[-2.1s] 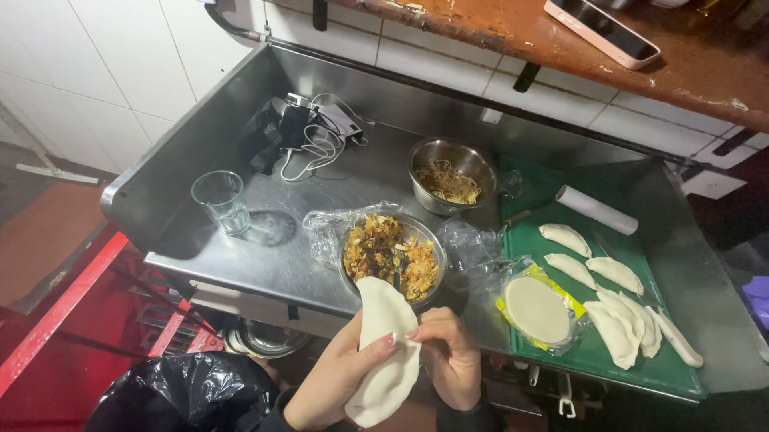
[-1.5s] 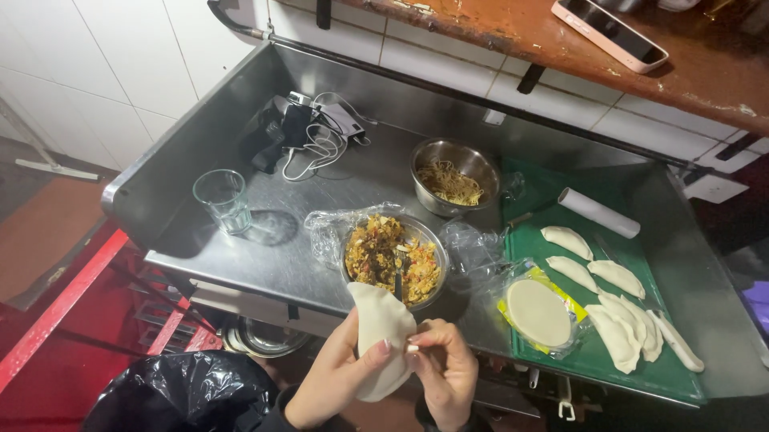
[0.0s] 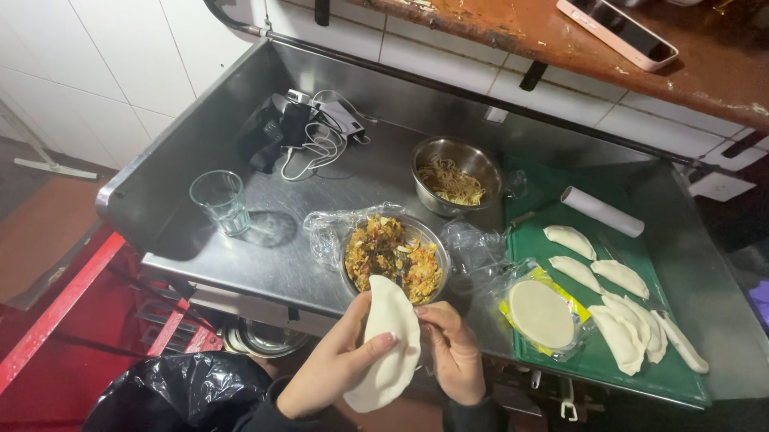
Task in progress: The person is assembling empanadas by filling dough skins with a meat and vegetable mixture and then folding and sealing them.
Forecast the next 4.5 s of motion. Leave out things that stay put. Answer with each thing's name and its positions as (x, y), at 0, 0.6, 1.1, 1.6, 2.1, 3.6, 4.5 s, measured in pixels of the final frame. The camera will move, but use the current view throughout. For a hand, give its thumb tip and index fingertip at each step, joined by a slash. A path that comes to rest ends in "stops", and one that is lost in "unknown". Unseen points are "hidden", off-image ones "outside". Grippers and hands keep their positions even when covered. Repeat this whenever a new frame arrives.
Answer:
folded empanada: (389, 341) (399, 360) (404, 353) (405, 353) (399, 340) (411, 351) (420, 361)
left hand: (391, 337)/(392, 296) (405, 371)/(409, 315) (408, 388)/(410, 322) (410, 387)/(414, 322) (407, 369)/(401, 326) (379, 326)/(376, 318) (408, 361)/(410, 331)
right hand: (425, 326)/(418, 314) (427, 370)/(427, 345) (425, 364)/(409, 333) (425, 361)/(421, 363) (424, 335)/(425, 323) (404, 378)/(412, 329) (410, 384)/(419, 338)

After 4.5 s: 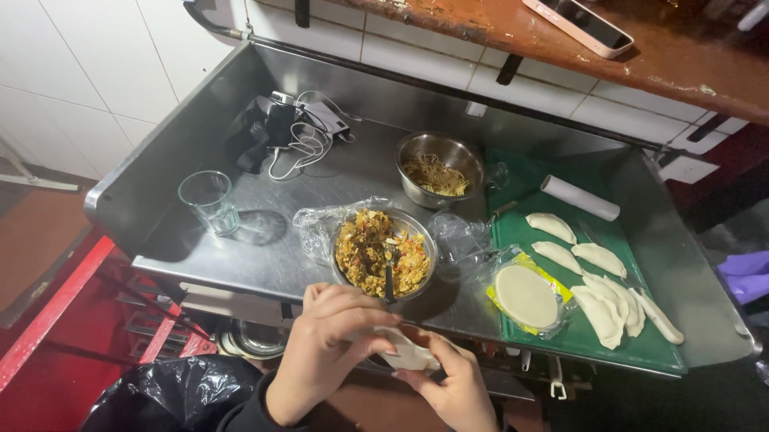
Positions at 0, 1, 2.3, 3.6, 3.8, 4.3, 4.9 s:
folded empanada: (406, 350) (412, 361) (387, 327) (416, 349) (429, 350) (510, 326) (456, 223)
left hand: (393, 349)/(394, 320) (398, 349)/(406, 342) (390, 350)/(390, 310) (409, 383)/(408, 344) (409, 385)/(415, 344) (478, 371)/(475, 338) (444, 239)/(430, 241)
right hand: (398, 374)/(406, 330) (400, 371)/(404, 340) (413, 343)/(415, 352) (439, 327)/(425, 319) (439, 333)/(430, 324) (496, 310)/(486, 312) (538, 296)/(528, 289)

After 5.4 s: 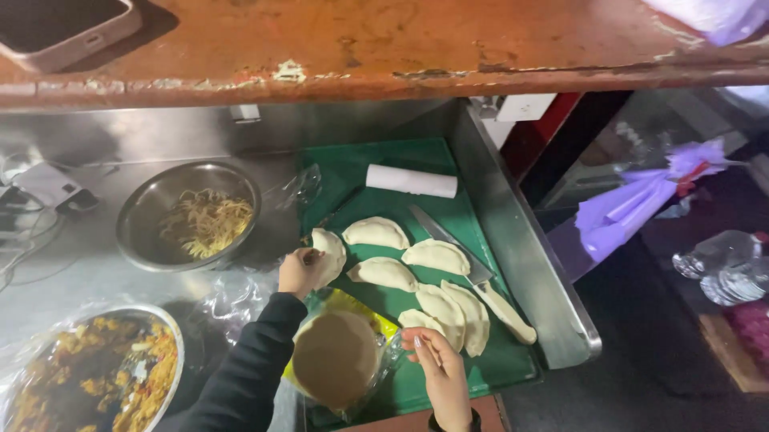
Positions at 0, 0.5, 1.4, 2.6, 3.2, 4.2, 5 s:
folded empanada: (327, 254) (366, 236) stops
round dough skin: hidden (365, 338) (374, 330) (379, 336) (389, 367) (353, 346) (357, 322)
stack of dough skins in yellow package: (336, 356) (336, 356) (388, 362) (438, 387) (438, 387) (278, 331) (267, 329)
clear plastic separator film: hidden hidden hidden hidden hidden (370, 326) (361, 312)
left hand: (324, 256)/(315, 253) (366, 384)/(383, 364) (400, 385)/(404, 366) (373, 348)/(377, 336) (357, 291)/(354, 279) (255, 288)/(238, 265) (350, 332)/(354, 332)
right hand: (419, 341)/(408, 333) (426, 335)/(425, 327) (423, 345)/(426, 348) (419, 376)/(419, 367) (429, 348)/(400, 329) (378, 340)/(357, 325) (371, 348)/(359, 314)

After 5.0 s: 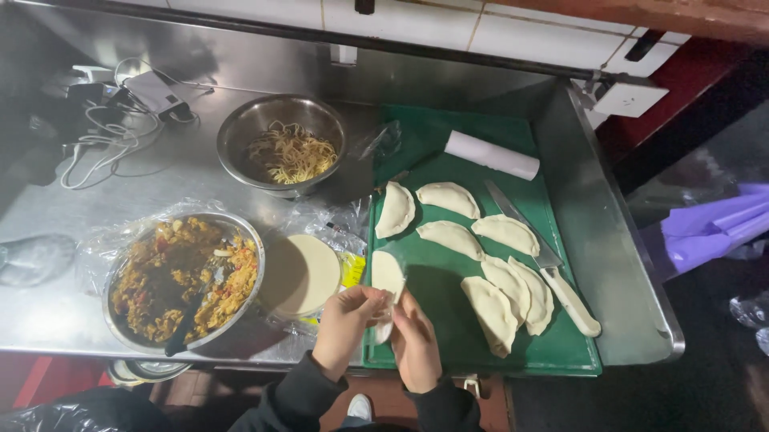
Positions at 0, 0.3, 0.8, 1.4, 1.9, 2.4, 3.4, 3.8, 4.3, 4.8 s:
round dough skin: (386, 288) (377, 286) (379, 275) (387, 273) (397, 300) (449, 271) (187, 368) (147, 364) (144, 362) (157, 327)
metal fork: (192, 312) (192, 312) (192, 312) (192, 312) (192, 312) (192, 312) (192, 312) (192, 312) (174, 269) (193, 287)
clear plastic separator film: (390, 278) (381, 274) (388, 270) (392, 269) (352, 271) (349, 229) hidden hidden hidden hidden
left hand: (378, 297)/(382, 299) (399, 340)/(393, 294) (388, 315)/(374, 278) (393, 284)/(391, 280) (304, 235)/(311, 233) (307, 214)/(306, 214) (173, 314)/(224, 307) (117, 343)/(160, 330) (108, 350)/(141, 330) (125, 318)/(149, 301)
right hand: (398, 309)/(388, 281) (440, 291)/(400, 275) (447, 283)/(415, 272) (405, 288)/(401, 272) (431, 298)/(421, 270) (471, 278)/(463, 254) (210, 314)/(199, 301) (249, 286)/(255, 279) (234, 297)/(251, 269) (276, 285)/(279, 270)

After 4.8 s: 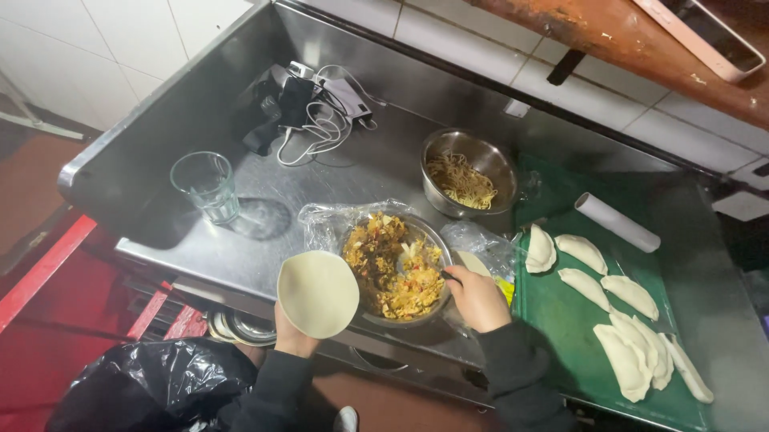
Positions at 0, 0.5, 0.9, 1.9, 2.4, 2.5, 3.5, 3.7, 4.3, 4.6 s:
round dough skin: (317, 294) (323, 300) (330, 299) (325, 296) (322, 296) (323, 292) (332, 310) (321, 309) (385, 255) (377, 255)
metal fork: (437, 272) (414, 266) (422, 254) (388, 265) (410, 285) (419, 278) (404, 281) (405, 280) (420, 263) (408, 276)
left hand: (294, 280)/(312, 269) (297, 285)/(317, 272) (306, 289)/(323, 275) (302, 284)/(320, 271) (297, 285)/(315, 272) (299, 284)/(316, 271) (308, 292)/(327, 283) (295, 289)/(313, 280) (361, 233)/(384, 225) (357, 233)/(380, 223)
right hand: (448, 281)/(448, 268) (432, 291)/(428, 272) (438, 274)/(430, 259) (411, 296)/(396, 276) (437, 302)/(419, 291) (439, 298)/(427, 286) (421, 293)/(410, 282) (424, 291)/(413, 281) (430, 303)/(427, 277) (419, 322)/(418, 296)

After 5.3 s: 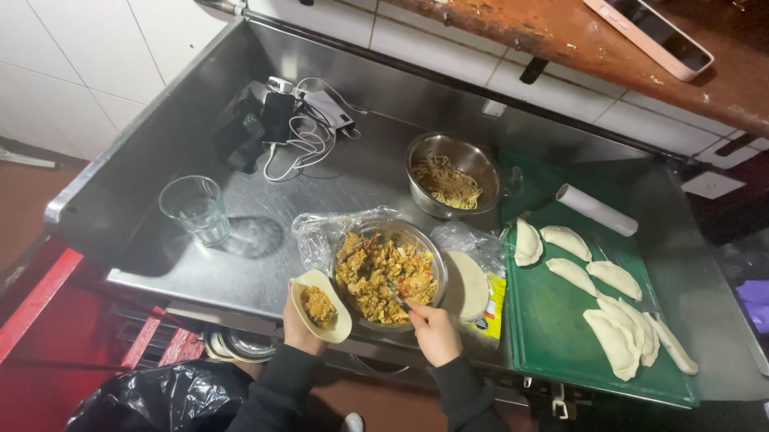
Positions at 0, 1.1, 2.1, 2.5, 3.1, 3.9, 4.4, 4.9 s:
round dough skin: (321, 306) (379, 284) (371, 278) (368, 273) (358, 279) (353, 273) (355, 278) (359, 281)
metal fork: (400, 300) (396, 299) (384, 299) (389, 280) (378, 308) (375, 316) (385, 300) (370, 306)
left hand: (291, 283)/(315, 277) (349, 252)/(381, 247) (332, 251)/(369, 245) (331, 247)/(368, 241) (317, 252)/(355, 242) (314, 254)/(349, 241) (318, 259)/(351, 246) (317, 259)/(353, 248)
right hand: (412, 313)/(408, 302) (407, 340)/(402, 314) (407, 337)/(399, 310) (408, 318)/(402, 291) (413, 345)/(403, 323) (409, 349)/(404, 324) (403, 340)/(400, 313) (388, 349)/(385, 324)

